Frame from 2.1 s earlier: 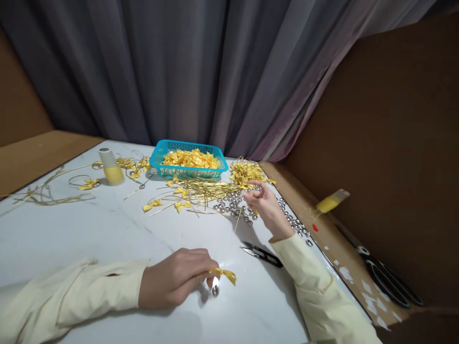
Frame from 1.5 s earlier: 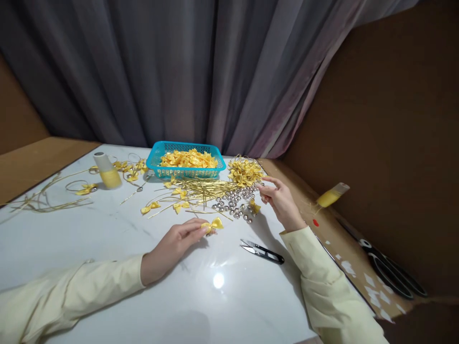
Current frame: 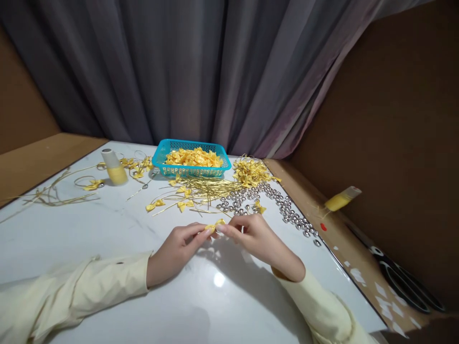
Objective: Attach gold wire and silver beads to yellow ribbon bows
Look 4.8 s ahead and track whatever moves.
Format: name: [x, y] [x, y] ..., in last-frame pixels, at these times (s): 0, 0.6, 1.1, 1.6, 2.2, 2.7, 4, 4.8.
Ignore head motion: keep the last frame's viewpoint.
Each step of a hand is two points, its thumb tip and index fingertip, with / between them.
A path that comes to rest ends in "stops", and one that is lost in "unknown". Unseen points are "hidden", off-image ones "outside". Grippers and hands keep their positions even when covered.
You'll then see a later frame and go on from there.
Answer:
yellow ribbon bow with silver bead: [216, 227] [217, 231] [217, 233] [216, 234] [218, 240] [216, 234] [214, 235] [216, 240]
left hand: [211, 230]/[216, 241] [212, 231]/[212, 245] [215, 230]/[209, 251] [214, 228]/[209, 246] [217, 234]/[208, 251] [212, 227]/[201, 248] [213, 225]/[207, 245] [214, 233]/[205, 255]
right hand: [219, 222]/[227, 241] [215, 237]/[221, 239] [212, 249]/[213, 219] [215, 244]/[219, 247] [228, 241]/[230, 251] [209, 249]/[224, 246] [212, 247]/[217, 252] [212, 247]/[221, 258]

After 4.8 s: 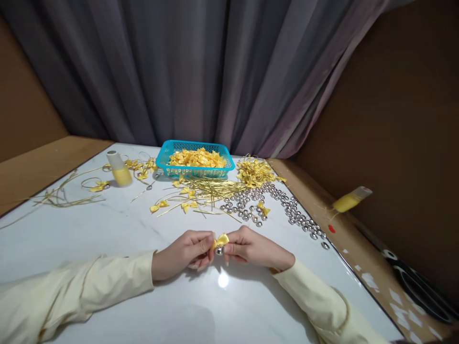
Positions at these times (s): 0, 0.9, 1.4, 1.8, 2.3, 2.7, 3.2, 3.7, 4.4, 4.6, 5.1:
yellow ribbon bow with silver bead: [220, 243] [220, 247] [224, 237] [220, 237] [219, 231] [219, 237] stops
sewing needle with thread: hidden hidden hidden hidden hidden hidden hidden hidden hidden [233, 239] [238, 216]
left hand: [218, 236]/[210, 258] [221, 236]/[209, 259] [217, 239]/[220, 230] [222, 236]/[227, 236] [220, 228]/[224, 237] [222, 231]/[223, 247] [222, 230]/[221, 239] [223, 232]/[220, 249] stops
right hand: [217, 250]/[225, 262] [214, 256]/[226, 258] [217, 226]/[231, 244] [219, 227]/[223, 247] [221, 230]/[220, 241] [217, 246]/[220, 260] [218, 245]/[232, 245] [219, 242]/[227, 245] [224, 260]/[241, 266] [231, 243]/[238, 256] [242, 217]/[242, 234]

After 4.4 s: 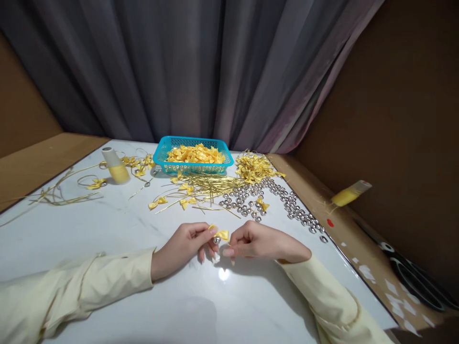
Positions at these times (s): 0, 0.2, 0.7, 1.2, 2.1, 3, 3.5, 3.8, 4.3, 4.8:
yellow ribbon bow with silver bead: [219, 234] [219, 232] [219, 234] [219, 233] [217, 226] [217, 225] [215, 225] [215, 236] [214, 234] [209, 231]
piece of gold wire: [208, 208] [208, 208] [208, 208] [208, 208] [208, 208] [208, 208] [208, 208] [206, 208] [209, 189] [204, 204]
sewing needle with thread: hidden [232, 234] [236, 211] [236, 214] [226, 220] [260, 209] hidden hidden hidden hidden
left hand: [222, 229]/[217, 245] [221, 228]/[217, 245] [220, 228]/[217, 244] [219, 229]/[213, 247] [218, 222]/[215, 237] [219, 222]/[216, 238] [217, 221]/[216, 234] [218, 231]/[218, 240] [218, 232]/[221, 229] [211, 215]/[205, 206]
right hand: [223, 255]/[240, 261] [229, 238]/[236, 251] [240, 213]/[241, 229] [236, 216]/[241, 232] [225, 217]/[231, 230] [264, 209]/[262, 209] [234, 206]/[232, 209] [213, 211]/[211, 209] [214, 192]/[216, 194] [206, 193]/[199, 193]

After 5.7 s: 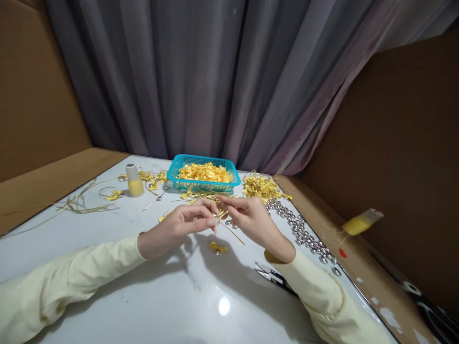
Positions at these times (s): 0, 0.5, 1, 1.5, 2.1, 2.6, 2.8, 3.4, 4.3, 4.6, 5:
piece of gold wire: [217, 215] [241, 185] [224, 227] [223, 231] [219, 223] [219, 222] [219, 221] [220, 226] [219, 232] stops
left hand: [217, 221]/[215, 233] [240, 190]/[230, 203] [220, 233]/[222, 248] [217, 232]/[212, 245] [221, 223]/[216, 239] [219, 223]/[216, 237] [219, 222]/[214, 236] [216, 231]/[217, 241] [217, 240]/[220, 244] [214, 235]/[215, 247] [215, 234]/[210, 246]
right hand: [225, 206]/[212, 200] [243, 192]/[237, 183] [226, 224]/[225, 226] [223, 234]/[213, 245] [231, 225]/[211, 211] [225, 228]/[213, 223] [227, 226]/[218, 228] [222, 231]/[222, 239] [223, 236]/[222, 244] [223, 235]/[222, 243] [227, 234]/[217, 243]

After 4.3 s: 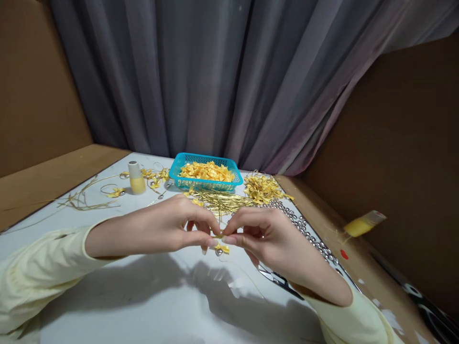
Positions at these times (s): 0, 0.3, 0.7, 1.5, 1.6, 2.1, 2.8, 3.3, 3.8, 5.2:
piece of gold wire: [220, 235] [220, 234] [220, 234] [217, 243] [217, 243] [217, 246] stops
left hand: [217, 243]/[221, 246] [215, 238]/[215, 249] [216, 236]/[210, 249] [216, 247]/[215, 256] [214, 246]/[214, 256] [211, 247]/[211, 257] [214, 249]/[213, 257] [212, 248]/[210, 258] [207, 243]/[213, 255] [208, 247]/[207, 259]
right hand: [224, 238]/[223, 247] [224, 237]/[223, 246] [228, 236]/[218, 246] [227, 243]/[214, 255] [227, 244]/[214, 256] [225, 246]/[213, 255] [227, 246]/[216, 255] [222, 249]/[213, 257] [231, 244]/[219, 254] [225, 247]/[214, 258]

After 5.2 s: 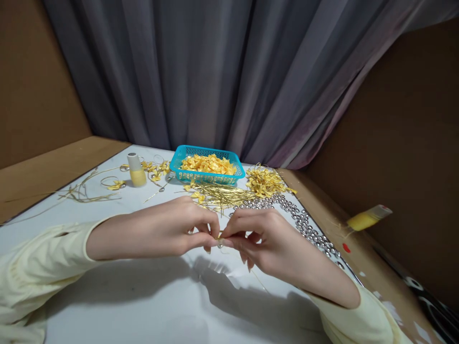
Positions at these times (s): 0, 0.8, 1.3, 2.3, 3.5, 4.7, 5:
yellow ribbon bow with silver bead: [220, 240] [220, 240] [220, 240] hidden [226, 237] [236, 244] [237, 245]
piece of gold wire: [219, 239] [220, 238] [220, 237] [222, 247] [243, 257] [241, 239] [241, 240]
left hand: [212, 239]/[210, 250] [214, 238]/[219, 252] [218, 239]/[219, 247] [222, 250]/[221, 259] [224, 241]/[220, 240] [233, 242]/[235, 251] [236, 242]/[238, 251]
right hand: [228, 239]/[218, 249] [229, 237]/[221, 249] [233, 237]/[221, 249] [226, 247]/[219, 256] [246, 254]/[243, 263] [249, 244]/[238, 250] [250, 246]/[239, 252]

